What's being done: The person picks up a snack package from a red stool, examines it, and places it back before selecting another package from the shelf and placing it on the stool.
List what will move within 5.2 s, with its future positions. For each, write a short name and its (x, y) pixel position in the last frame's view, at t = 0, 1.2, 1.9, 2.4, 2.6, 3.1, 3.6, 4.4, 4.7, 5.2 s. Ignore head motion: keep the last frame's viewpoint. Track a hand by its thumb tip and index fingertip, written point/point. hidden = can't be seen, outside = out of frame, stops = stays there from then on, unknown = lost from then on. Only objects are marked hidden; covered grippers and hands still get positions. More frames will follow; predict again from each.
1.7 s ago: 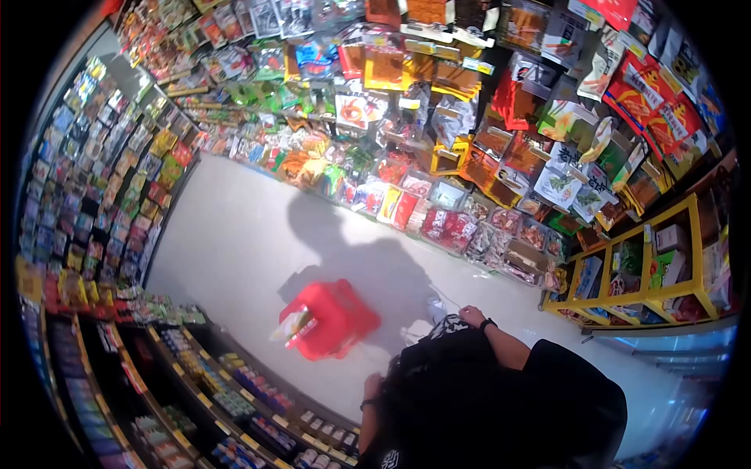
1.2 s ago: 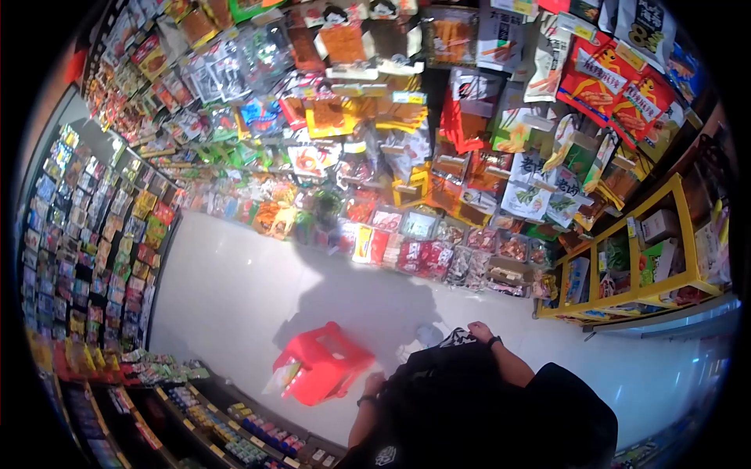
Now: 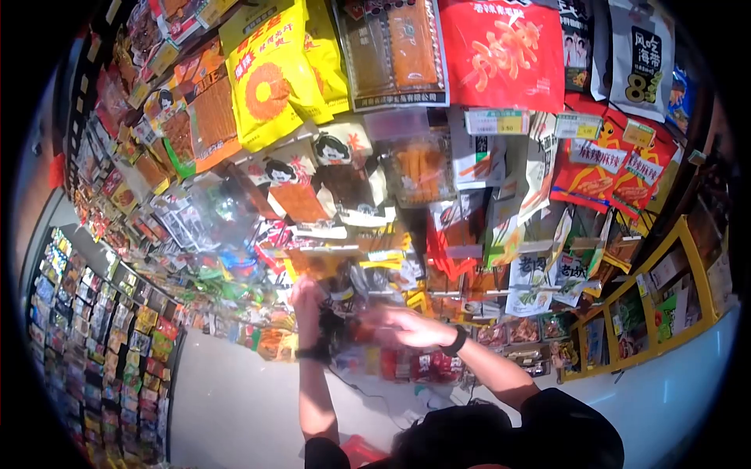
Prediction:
white cartoon-face packet of orange snack: (297, 197) (297, 212) (342, 305) (457, 381) (509, 368) (543, 455) outside outside outside outside
left hand: (311, 281)/(311, 274) (286, 249)/(282, 241) (334, 344)/(328, 337) (451, 400)/(449, 395) (496, 394)/(498, 398) outside/(523, 464) outside outside outside outside
right hand: (382, 333)/(369, 317) (338, 237)/(344, 219) (385, 325)/(374, 309) (488, 406)/(482, 402) (522, 389)/(514, 384) (565, 442)/(551, 441) (553, 466)/(537, 465) (562, 462)/(560, 467) (564, 463)/(561, 467) outside

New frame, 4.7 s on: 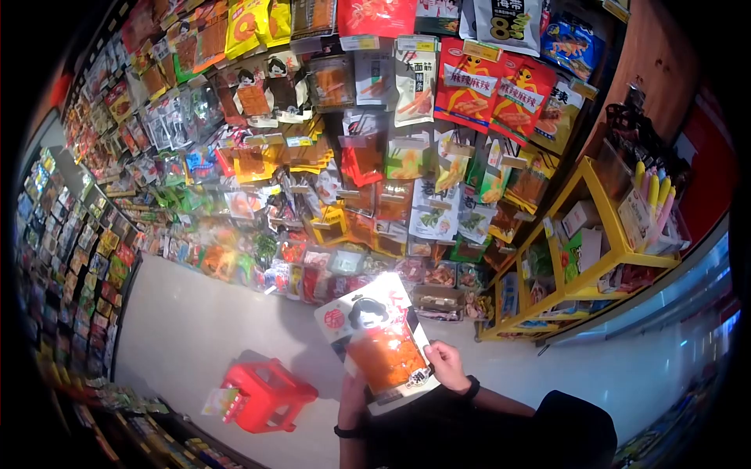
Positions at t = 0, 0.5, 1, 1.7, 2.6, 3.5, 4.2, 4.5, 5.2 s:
white cartoon-face packet of orange snack: (379, 345) (363, 355) (349, 359) (351, 367) (328, 411) (259, 455) (229, 444) (214, 413) (222, 377)
left hand: (362, 368)/(367, 359) (346, 379)/(353, 373) (339, 381)/(341, 369) (346, 388)/(350, 380) (330, 433)/(332, 421) outside/(256, 464) (225, 457)/(229, 448) (209, 427)/(212, 419) (216, 391)/(213, 385)
right hand: (426, 347)/(426, 355) (403, 363)/(405, 365) (391, 361)/(390, 361) (391, 356)/(393, 358) (363, 391)/(367, 392) (274, 455)/(270, 452) (242, 445)/(237, 436) (226, 407)/(226, 403) (227, 363)/(227, 361)

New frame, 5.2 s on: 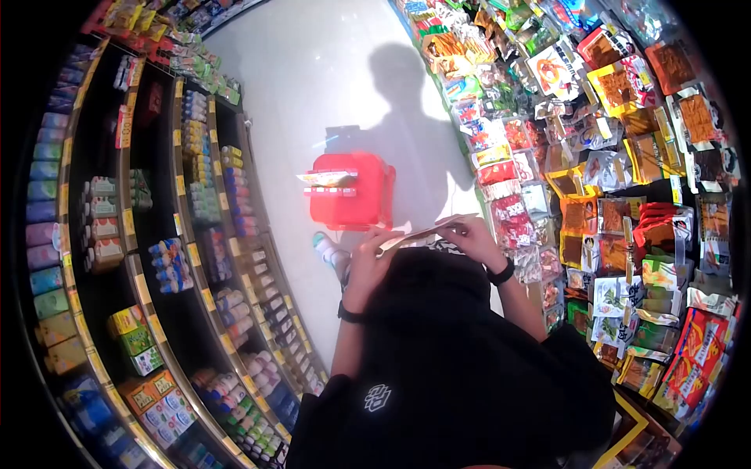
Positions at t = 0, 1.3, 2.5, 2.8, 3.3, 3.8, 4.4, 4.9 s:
white cartoon-face packet of orange snack: (420, 233) (328, 208) (336, 199) (337, 201) (336, 197) (333, 190) (330, 194) (326, 195)
left hand: (396, 241)/(399, 230) (316, 214)/(317, 206) (322, 210)/(318, 209) (322, 217)/(318, 215) (322, 209)/(318, 209) (318, 208)/(314, 208) (312, 205)/(308, 205) (306, 211)/(301, 212)
right hand: (443, 229)/(440, 221) (351, 210)/(344, 203) (362, 200)/(350, 189) (358, 203)/(353, 201) (357, 195)/(352, 195) (353, 196)/(348, 197) (354, 199)/(350, 196) (344, 201)/(342, 194)

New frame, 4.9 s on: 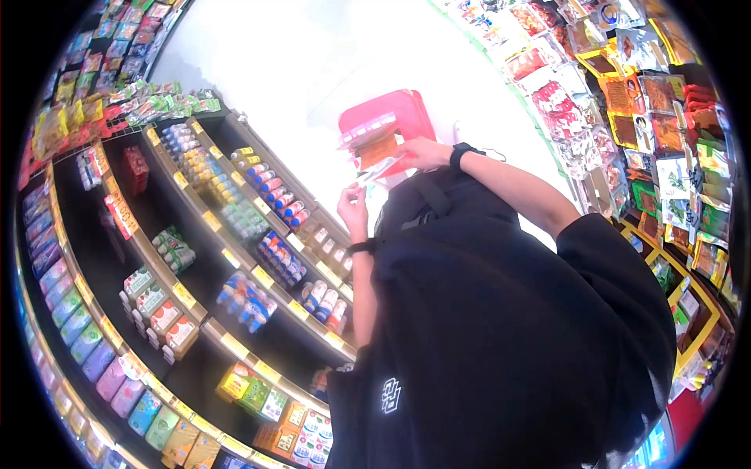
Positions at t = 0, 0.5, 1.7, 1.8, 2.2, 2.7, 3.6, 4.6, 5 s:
white cartoon-face packet of orange snack: (379, 159) (377, 155) (385, 151) (386, 151) (389, 144) (374, 140) (371, 144) (375, 141) (367, 146)
left hand: (364, 186)/(360, 189) (361, 179)/(357, 175) (385, 180)/(374, 168) (391, 177)/(382, 164) (393, 163)/(382, 150) (374, 155)/(357, 139) (381, 164)/(368, 147) (376, 163)/(364, 150) (365, 170)/(353, 154)
right hand: (404, 159)/(396, 152) (402, 157)/(395, 145) (409, 167)/(405, 155) (413, 168)/(411, 156) (414, 163)/(411, 139) (408, 159)/(402, 135) (393, 156)/(387, 146) (402, 153)/(398, 139) (385, 158)/(384, 146)

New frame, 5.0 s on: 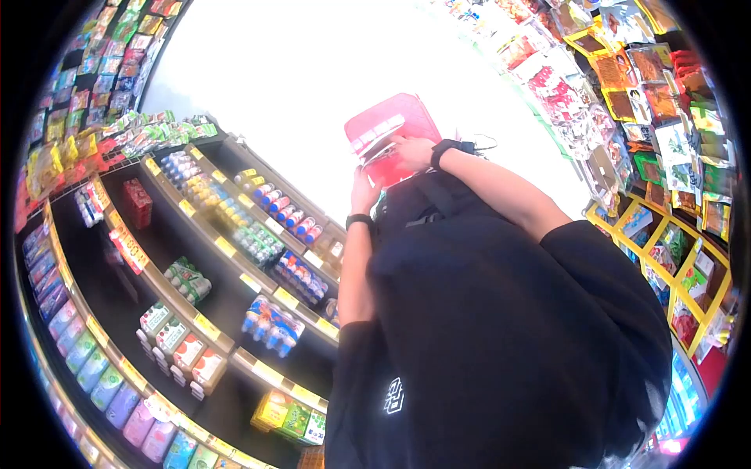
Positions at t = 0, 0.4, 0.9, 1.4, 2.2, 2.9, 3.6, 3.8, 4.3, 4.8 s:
white cartoon-face packet of orange snack: (380, 151) (395, 142) (387, 149) stops
left hand: (382, 175)/(367, 161) (397, 162)/(383, 147) (382, 162)/(370, 154) (388, 197)/(375, 193) (387, 221)/(389, 221) (389, 222)/(390, 221) (396, 211)/(395, 214) (411, 203)/(408, 204) (425, 183)/(418, 183) (439, 167)/(433, 169)
right hand: (403, 160)/(399, 149) (423, 151)/(417, 136) (422, 151)/(412, 129) (425, 143)/(420, 130) (600, 467)/outside (659, 411)/(638, 417) unknown

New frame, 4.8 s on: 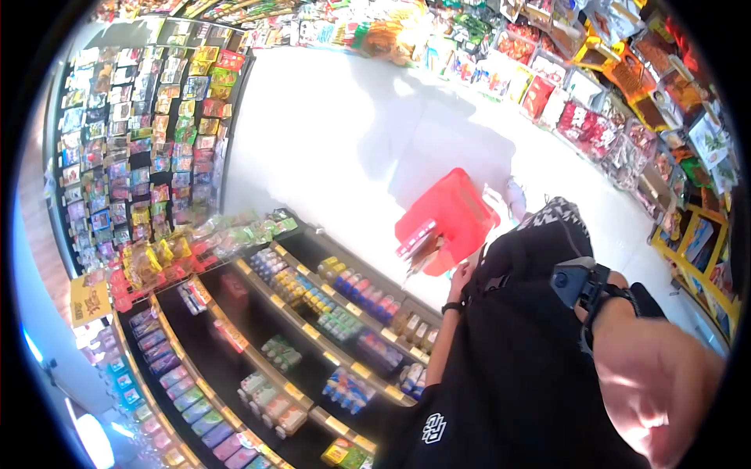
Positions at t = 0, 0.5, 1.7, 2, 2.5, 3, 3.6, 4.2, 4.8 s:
left hand: (470, 261)/(468, 261) (451, 271)/(452, 268) (441, 324)/(449, 321) (436, 345)/(448, 341) (420, 381)/(434, 376) (410, 370)/(425, 364) (414, 359)/(431, 356) (414, 355)/(434, 350) (456, 339)/(477, 341)

